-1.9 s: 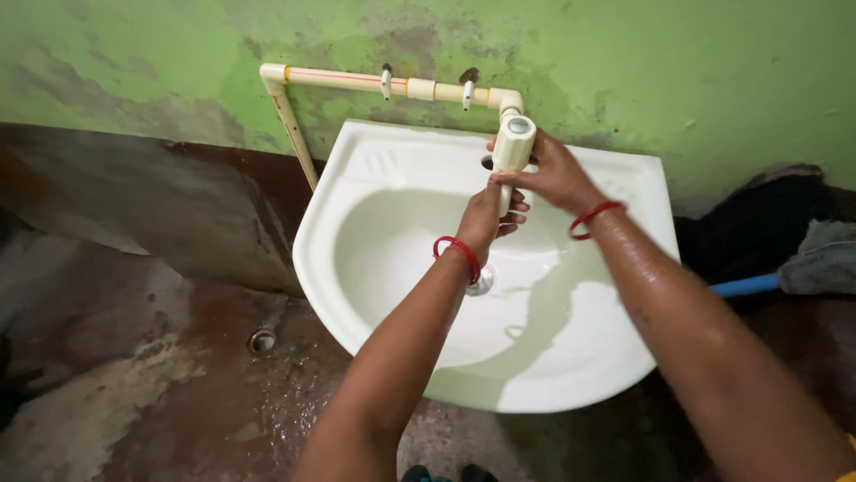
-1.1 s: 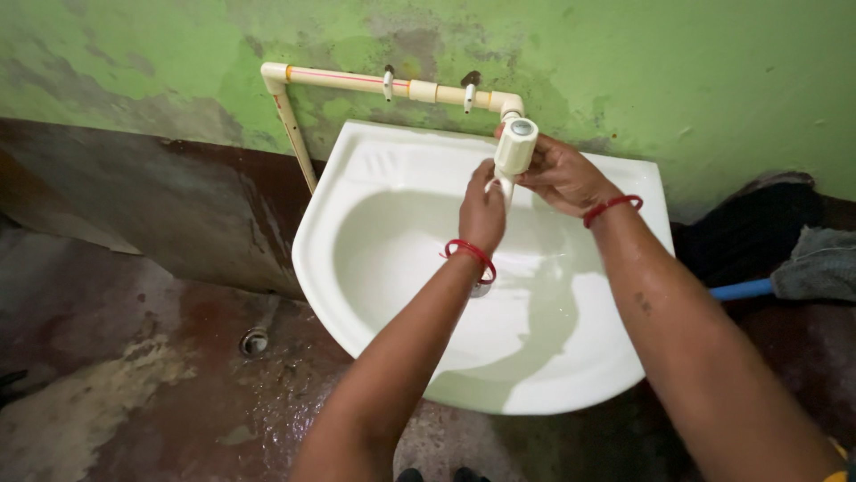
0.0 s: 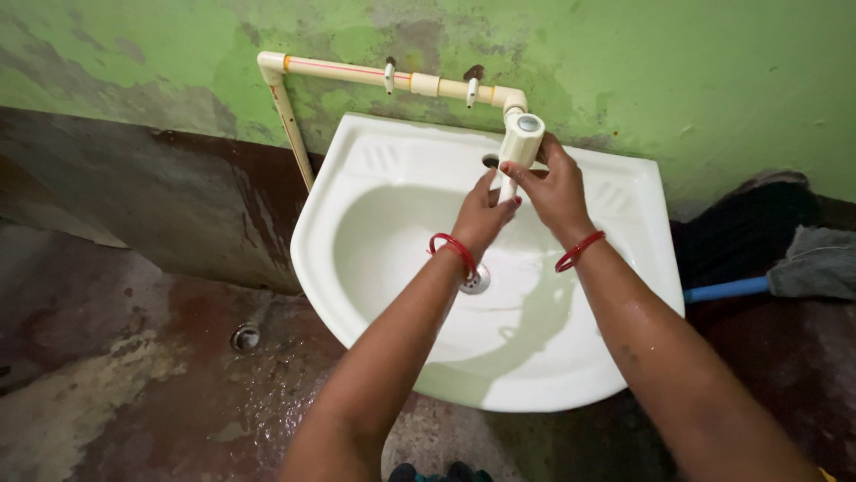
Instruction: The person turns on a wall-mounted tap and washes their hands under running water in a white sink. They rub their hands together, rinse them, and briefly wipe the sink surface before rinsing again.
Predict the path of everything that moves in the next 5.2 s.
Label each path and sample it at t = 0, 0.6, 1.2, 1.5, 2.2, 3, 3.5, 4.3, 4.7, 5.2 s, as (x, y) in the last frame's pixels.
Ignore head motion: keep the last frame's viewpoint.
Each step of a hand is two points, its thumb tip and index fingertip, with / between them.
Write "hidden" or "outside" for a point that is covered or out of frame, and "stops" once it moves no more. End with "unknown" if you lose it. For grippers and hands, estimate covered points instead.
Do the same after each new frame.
cream plastic tap knob with grey cap: (523, 138) (527, 136) (513, 145) (513, 145) (513, 145) (513, 145) (513, 145) (513, 145) (510, 147) (506, 150)
left hand: (515, 201)/(497, 174) (539, 166)/(513, 134) (465, 195)/(500, 194) (463, 197)/(493, 201) (419, 115)/(434, 113) (404, 128)/(418, 74) (466, 203)/(487, 206) (436, 112)/(451, 121) (419, 140)/(449, 91) (484, 189)/(505, 200)
right hand: (506, 169)/(525, 134) (502, 123)/(509, 128) (525, 191)/(509, 188) (498, 204)/(487, 207) (450, 114)/(434, 110) (430, 168)/(438, 135) (499, 210)/(491, 209) (458, 94)/(445, 96) (483, 119)/(493, 133) (530, 109)/(503, 130)

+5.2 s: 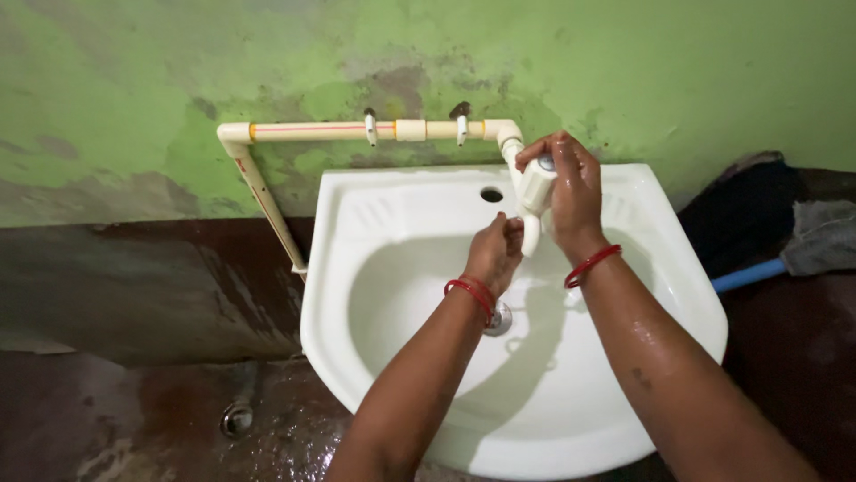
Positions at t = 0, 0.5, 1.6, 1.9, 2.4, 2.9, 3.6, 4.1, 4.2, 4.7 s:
left hand: (501, 214)/(524, 221) (512, 238)/(533, 241) (508, 239)/(528, 249) (489, 234)/(511, 235) (493, 228)/(527, 232) (503, 222)/(529, 229) (520, 207)/(543, 220) (401, 161)/(419, 166) (338, 119)/(344, 116) (281, 128)/(251, 112)
right hand: (562, 134)/(531, 159) (567, 161)/(540, 145) (510, 251)/(520, 246) (524, 249)/(520, 249) (532, 240)/(522, 234) (536, 237)/(527, 234) (564, 221)/(544, 217) (429, 157)/(418, 158) (348, 124)/(337, 115) (354, 141)/(341, 129)

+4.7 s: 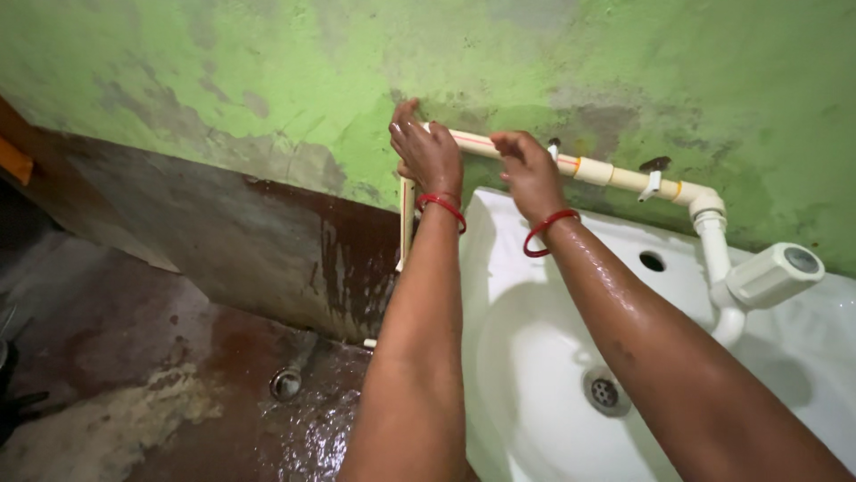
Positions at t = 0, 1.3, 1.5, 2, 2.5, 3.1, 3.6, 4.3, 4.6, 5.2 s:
left hand: (436, 128)/(413, 106) (637, 278)/(671, 296) (634, 285)/(664, 300) (522, 239)/(513, 211) (530, 263)/(511, 223) (543, 270)/(526, 224) (590, 280)/(580, 238) (632, 321)/(643, 260) (514, 295)/(509, 223) (579, 471)/(555, 473)
right hand: (506, 159)/(495, 144) (691, 310)/(680, 302) (686, 313)/(675, 309) (526, 227)/(528, 203) (697, 284)/(725, 260) (678, 285)/(697, 261) (673, 293)/(702, 264) (629, 311)/(661, 256) (710, 350)/(749, 280) outside

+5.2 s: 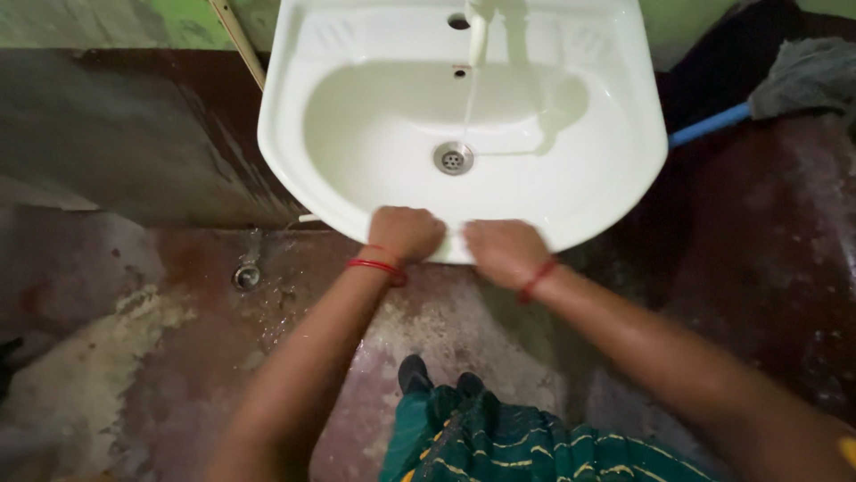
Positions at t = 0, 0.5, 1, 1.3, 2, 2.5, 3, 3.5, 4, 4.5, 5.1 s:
left hand: (426, 224)/(416, 236) (408, 219)/(398, 225) (385, 209)/(376, 195) (397, 210)/(385, 186) (462, 71)/(481, 73) (450, 74)/(479, 73) (429, 202)/(417, 216) (339, 175)/(335, 148) (408, 219)/(384, 232) (373, 201)/(360, 207) (327, 128)/(334, 69)
right hand: (480, 240)/(486, 244) (517, 226)/(517, 227) (505, 226)/(508, 203) (517, 219)/(518, 189) (498, 62)/(485, 69) (493, 66)/(484, 71) (447, 205)/(449, 212) (572, 168)/(563, 127) (512, 228)/(512, 223) (558, 226)/(544, 216) (582, 104)/(588, 48)

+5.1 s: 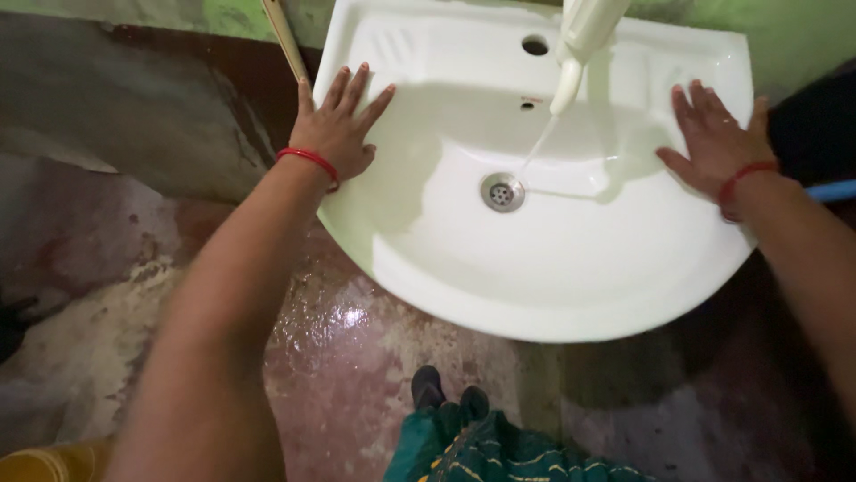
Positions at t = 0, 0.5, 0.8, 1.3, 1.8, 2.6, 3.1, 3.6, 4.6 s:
left hand: (373, 149)/(389, 88) (505, 104)/(510, 63) (521, 107)/(535, 111) (531, 99)/(559, 102) (517, 106)/(546, 121) (384, 208)/(373, 168) (381, 126)/(357, 52) (529, 90)/(531, 87) (486, 266)/(469, 273)
right hand: (656, 153)/(672, 92) (533, 122)/(534, 75) (544, 94)/(526, 107) (548, 99)/(536, 109) (557, 107)/(543, 127) (655, 260)/(669, 211) (647, 131)/(687, 72) (550, 94)/(541, 91) (494, 280)/(489, 276)

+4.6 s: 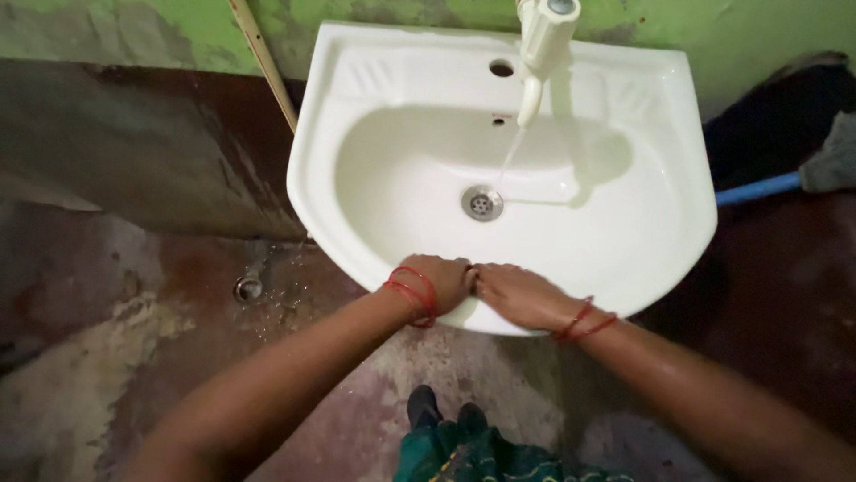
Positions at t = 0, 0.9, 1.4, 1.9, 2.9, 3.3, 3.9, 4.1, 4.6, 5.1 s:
left hand: (472, 269)/(457, 278) (370, 224)/(369, 193) (383, 148)/(383, 79) (495, 120)/(502, 104) (498, 153)/(493, 156) (528, 162)/(524, 162) (493, 137)/(503, 137) (489, 134)/(506, 139) (484, 124)/(503, 133) (489, 113)/(514, 121)
right hand: (481, 283)/(475, 280) (627, 249)/(625, 209) (596, 129)/(620, 84) (509, 121)/(500, 119) (521, 139)/(512, 138) (526, 143)/(520, 151) (524, 130)/(514, 133) (520, 133)/(507, 137) (519, 126)/(512, 128) (529, 117)/(516, 118)

